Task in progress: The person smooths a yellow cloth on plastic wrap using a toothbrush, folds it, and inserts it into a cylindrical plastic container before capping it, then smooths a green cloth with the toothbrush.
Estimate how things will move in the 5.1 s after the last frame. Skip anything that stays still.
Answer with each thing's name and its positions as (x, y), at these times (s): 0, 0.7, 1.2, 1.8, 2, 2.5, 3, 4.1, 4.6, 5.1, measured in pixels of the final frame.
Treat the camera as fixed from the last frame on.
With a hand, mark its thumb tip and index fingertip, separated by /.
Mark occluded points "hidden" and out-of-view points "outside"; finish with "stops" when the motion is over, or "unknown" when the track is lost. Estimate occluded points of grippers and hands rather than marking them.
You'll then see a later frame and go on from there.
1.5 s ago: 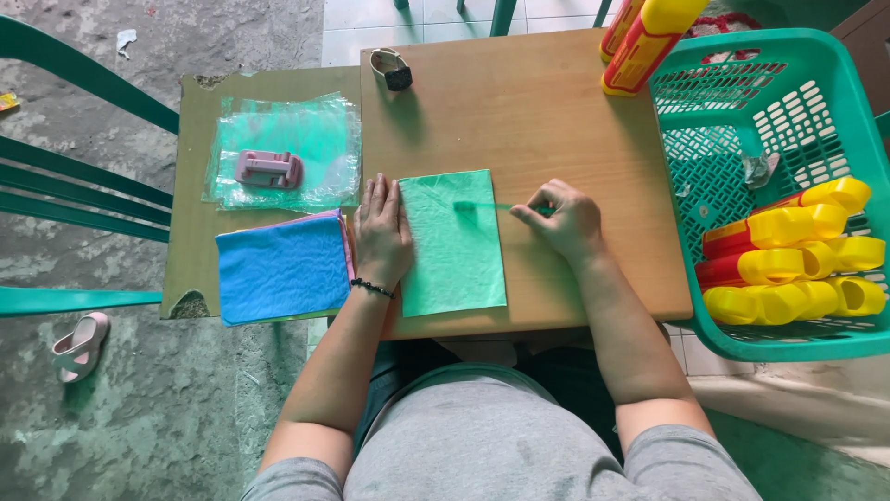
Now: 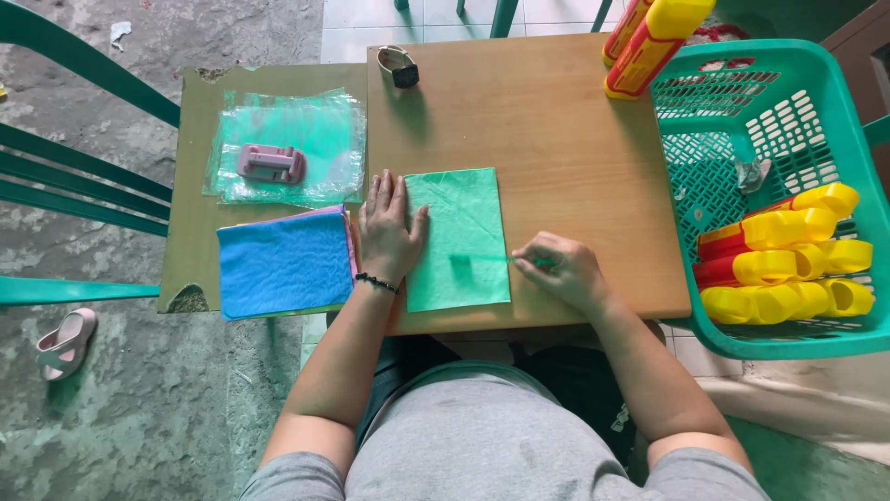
green toothbrush: (506, 259) (533, 269) (543, 268) (545, 292) (541, 264) (527, 164) (500, 240) (483, 202) (483, 178) (481, 179)
left hand: (428, 209)/(404, 179) (427, 209)/(402, 178) (427, 209)/(403, 179) (427, 209)/(403, 178) (428, 210)/(404, 179) (424, 209)/(404, 178) (420, 207)/(406, 177) (409, 205)/(401, 177) stops
right hand: (518, 264)/(519, 260) (542, 272)/(545, 269) (550, 269)/(554, 269) (552, 288)/(560, 287) (549, 265)/(553, 260) (540, 174)/(545, 172) (512, 239)/(519, 234) (493, 208)/(495, 200) (504, 197)/(502, 188) (499, 197)/(498, 185)

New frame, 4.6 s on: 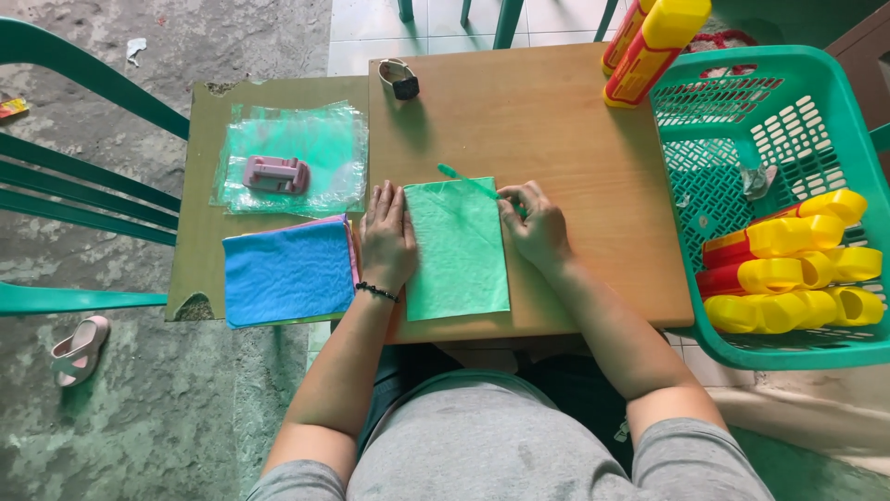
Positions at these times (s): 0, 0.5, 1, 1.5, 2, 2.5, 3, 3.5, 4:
green toothbrush: (481, 188) (479, 188) (489, 181) (486, 206) (479, 239) (509, 210) (504, 201) (472, 228) (465, 212)
right hand: (502, 206)/(500, 197) (497, 206)/(496, 194) (506, 201)/(506, 189) (500, 211)/(509, 213) (492, 238)/(515, 238) (519, 207)/(542, 218) (515, 205)/(540, 215) (486, 231)/(510, 232) (491, 223)/(490, 214)

